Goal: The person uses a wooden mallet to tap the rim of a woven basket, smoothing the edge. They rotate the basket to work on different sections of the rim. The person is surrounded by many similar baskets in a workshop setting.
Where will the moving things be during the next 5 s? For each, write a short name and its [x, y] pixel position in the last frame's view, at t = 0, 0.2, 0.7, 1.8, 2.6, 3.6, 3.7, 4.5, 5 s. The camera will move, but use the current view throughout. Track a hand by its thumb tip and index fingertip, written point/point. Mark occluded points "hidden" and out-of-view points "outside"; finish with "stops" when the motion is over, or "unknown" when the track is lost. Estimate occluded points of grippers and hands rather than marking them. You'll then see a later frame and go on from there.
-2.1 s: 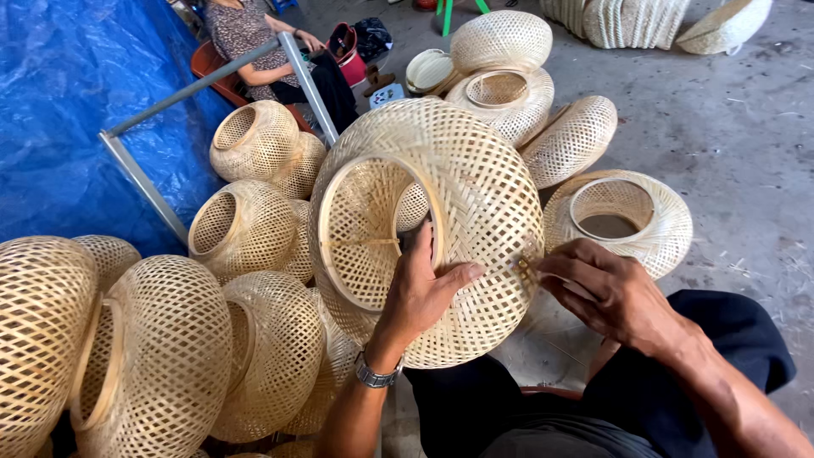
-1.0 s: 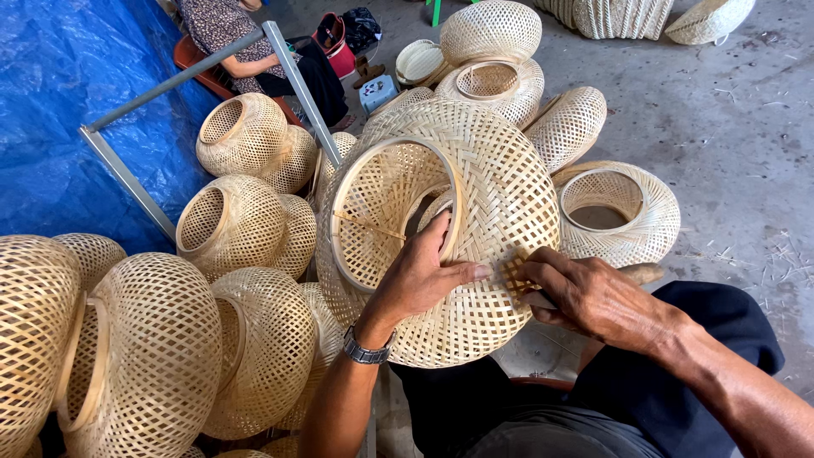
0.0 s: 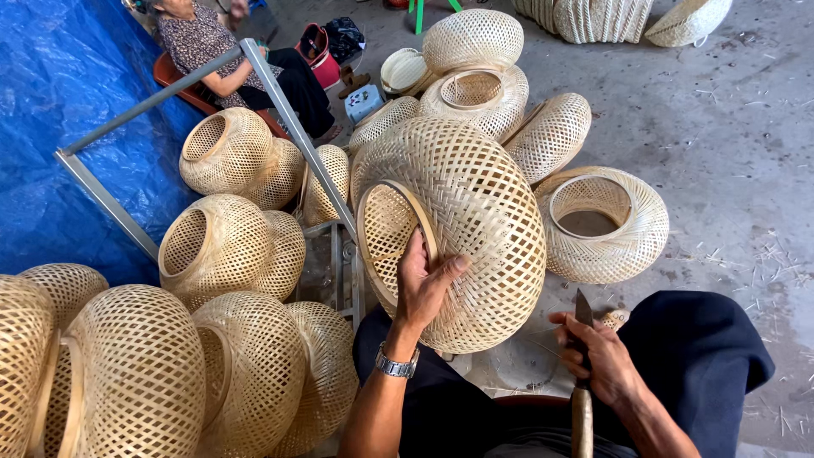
round woven bamboo basket: [450, 235] [452, 234] [458, 235] [436, 227] [431, 245] [396, 265] [400, 264] [364, 248] [359, 245]
knife with wooden handle: [582, 375] [594, 345] [565, 289] [604, 303] [575, 317] [546, 320] [545, 320] [562, 363] [562, 364]
left hand: [462, 258]/[448, 224] [459, 260]/[446, 225] [470, 274]/[451, 235] [462, 278]/[438, 231] [457, 298]/[439, 245] [433, 307]/[425, 284] [383, 284]/[373, 250] [361, 235]/[355, 215] [341, 233]/[334, 215]
right hand: [572, 317]/[551, 319] [573, 296]/[554, 294] [520, 275]/[522, 243] [552, 291]/[544, 235] [515, 322]/[505, 280] [491, 321]/[512, 241] [492, 318]/[517, 243] [552, 311]/[541, 308] [538, 317]/[527, 308]

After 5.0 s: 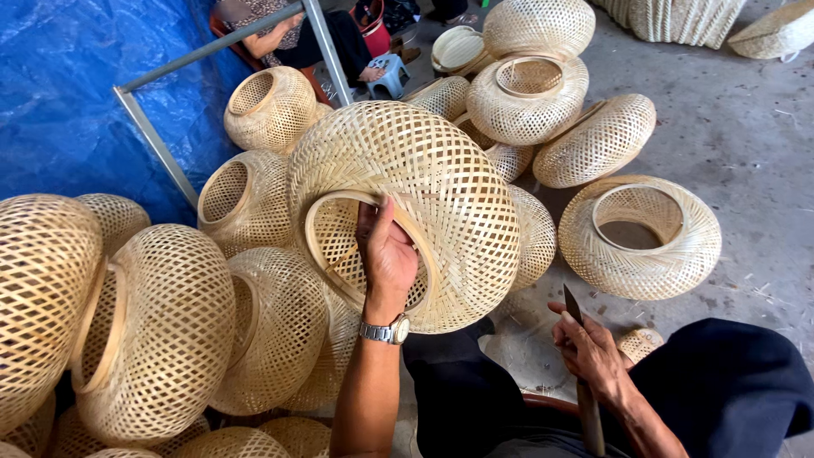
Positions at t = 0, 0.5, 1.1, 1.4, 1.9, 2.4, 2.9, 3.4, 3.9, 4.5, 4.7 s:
round woven bamboo basket: [402, 218] [427, 240] [434, 242] [435, 243] [432, 244] [428, 228] [400, 222] [393, 219] [397, 222] [379, 216] [389, 226]
knife with wooden handle: [584, 369] [580, 305] [560, 278] [558, 281] [593, 294] [577, 330] [601, 328] [597, 327] [595, 328] [603, 334] [587, 326]
left hand: [386, 203]/[381, 184] [417, 198]/[410, 188] [436, 199]/[430, 188] [437, 201]/[432, 189] [424, 205]/[420, 197] [410, 211]/[408, 201] [406, 211]/[394, 184] [410, 214]/[387, 177] [412, 216]/[393, 180] [418, 222]/[384, 178] [410, 217]/[390, 181]
right hand: [567, 318]/[554, 307] [526, 316]/[522, 268] [503, 320]/[488, 265] [501, 320]/[490, 270] [542, 285]/[548, 256] [536, 293]/[533, 253] [521, 308]/[533, 250] [518, 306]/[532, 239] [512, 307]/[526, 238] [511, 311]/[513, 237] [515, 310]/[492, 266]

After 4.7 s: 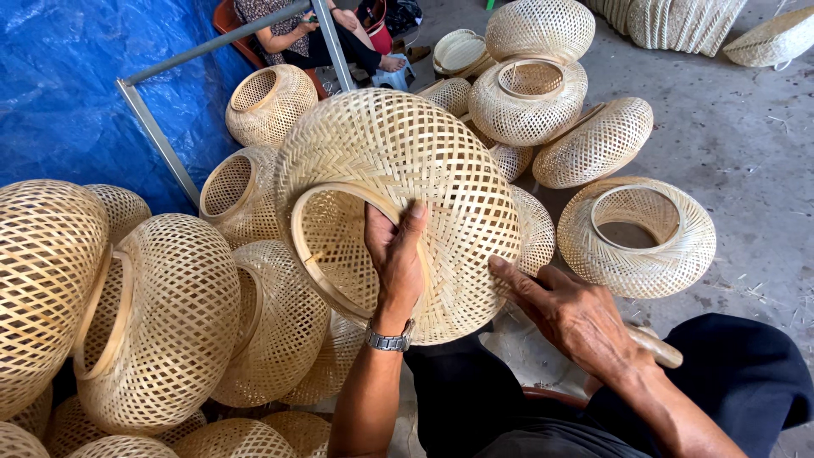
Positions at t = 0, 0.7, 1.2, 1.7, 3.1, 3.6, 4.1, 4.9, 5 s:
round woven bamboo basket: [397, 216] [402, 227] [409, 227] [412, 229] [442, 236] [442, 216] [441, 208] [448, 235] [448, 236]
knife with wooden handle: [591, 318] [596, 312] [600, 310] [601, 314] [580, 287] [587, 301] [586, 320] stops
left hand: [419, 207]/[398, 173] [411, 204]/[395, 178] [415, 206]/[405, 186] [418, 206]/[408, 182] [406, 202]/[405, 181] [426, 211]/[420, 188] [442, 222]/[431, 179] [440, 233]/[433, 214] [438, 241]/[433, 207]
right hand: [520, 302]/[498, 258] [521, 295]/[519, 242] [521, 298]/[513, 243] [521, 298]/[500, 247] [525, 296]/[532, 247] [529, 289]/[533, 262] [526, 299]/[540, 274] [526, 302]/[534, 275] [526, 305]/[533, 280]

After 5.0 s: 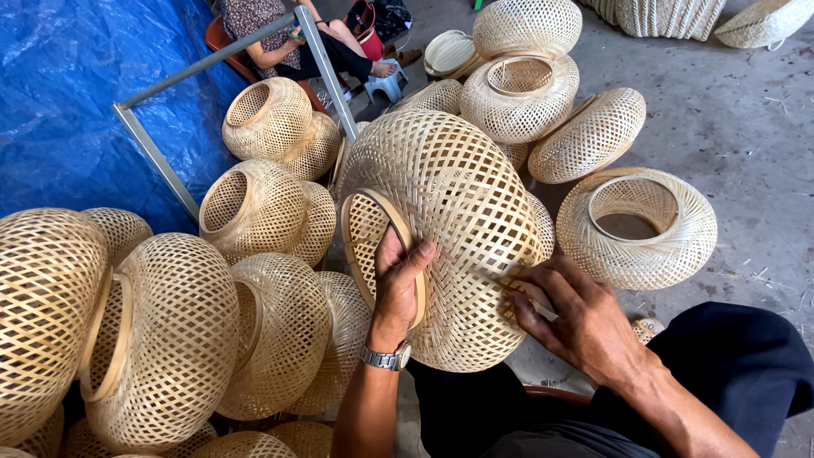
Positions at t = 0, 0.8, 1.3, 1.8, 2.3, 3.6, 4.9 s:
knife with wooden handle: [579, 314] [571, 321] [581, 300] [569, 318] [579, 293] [586, 309] [581, 306]
left hand: [428, 246]/[423, 212] [427, 247]/[421, 211] [414, 242]/[409, 215] [424, 246]/[420, 213] [422, 233]/[418, 212] [405, 225]/[404, 216] [401, 208]/[406, 188]
right hand: [518, 305]/[523, 280] [518, 314]/[521, 279] [532, 291]/[530, 271] [510, 306]/[514, 282] [528, 286]/[528, 268] [538, 289]/[547, 266] [524, 291]/[518, 247]

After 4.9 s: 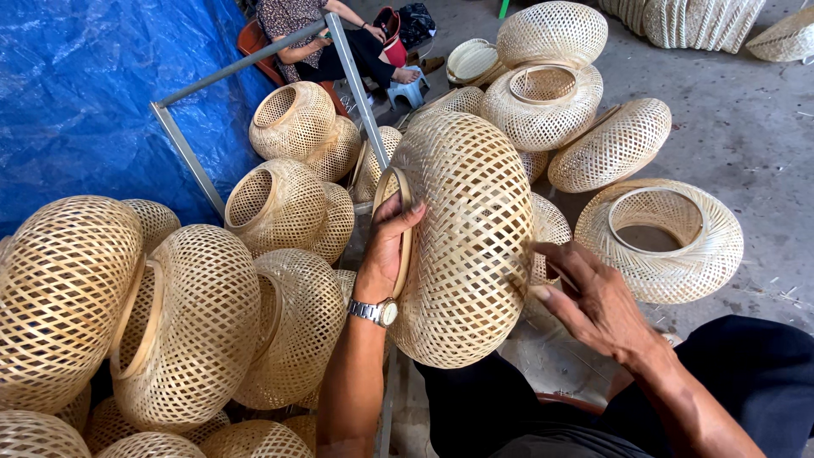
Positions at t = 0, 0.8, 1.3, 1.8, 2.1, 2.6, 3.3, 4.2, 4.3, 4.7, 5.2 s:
round woven bamboo basket: [454, 239] [459, 233] [450, 227] [451, 235] [453, 233] [453, 234] [449, 234] [497, 246] [504, 250] [516, 256] [485, 230]
knife with wooden handle: [595, 308] [608, 336] [637, 343] [594, 333] [591, 327] [603, 339] [590, 334] [622, 307] [619, 303] [611, 309] [615, 302]
left hand: [420, 206]/[425, 187] [410, 212]/[420, 187] [417, 212]/[421, 180] [413, 212]/[420, 186] [399, 215]/[407, 188] [403, 220]/[412, 189] [408, 220]/[416, 188] [439, 214]/[451, 201] [450, 215]/[460, 200] [468, 219]/[473, 213] [450, 191]/[452, 175]
right hand: [539, 291]/[534, 247] [529, 318]/[534, 244] [530, 316]/[532, 237] [531, 316]/[517, 273] [544, 308]/[543, 254] [527, 312]/[536, 241] [533, 310]/[525, 266] [568, 301]/[562, 267] [561, 310]/[551, 273] [553, 325]/[540, 279] [574, 279]/[582, 236]

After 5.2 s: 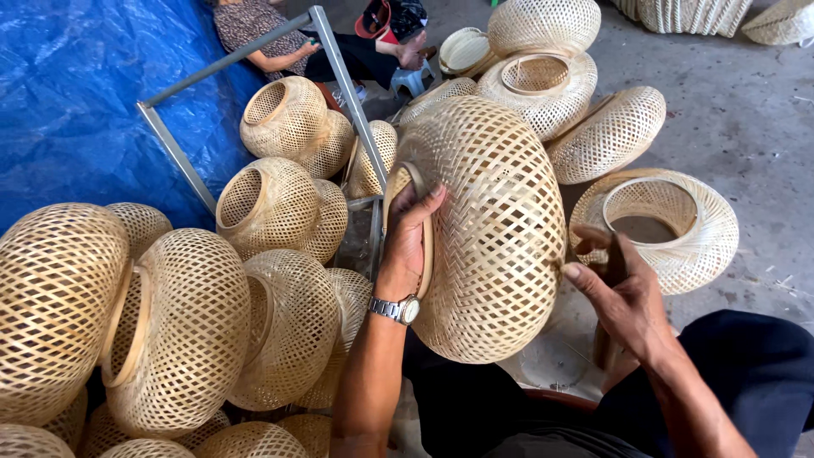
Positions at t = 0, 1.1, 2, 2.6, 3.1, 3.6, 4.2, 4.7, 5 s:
round woven bamboo basket: [476, 229] [453, 231] [432, 230] [422, 229] [394, 214] [393, 218] [403, 234] [386, 224] [391, 230]
knife with wooden handle: [608, 299] [577, 315] [566, 319] [571, 324] [573, 329] [587, 331] [577, 330] [589, 334] [589, 336]
left hand: [439, 190]/[441, 174] [480, 247]/[481, 224] [443, 268]/[429, 218] [454, 261]/[438, 226] [457, 266]/[429, 226] [470, 267]/[440, 232] [468, 261]/[442, 235] [475, 263]/[438, 228] [483, 257]/[444, 226]
right hand: [566, 277]/[574, 233] [541, 289]/[566, 241] [518, 302]/[533, 254] [526, 299]/[530, 254] [516, 301]/[531, 246] [519, 296]/[516, 251] [528, 295]/[529, 256] [514, 304]/[532, 242] [517, 298]/[510, 251]

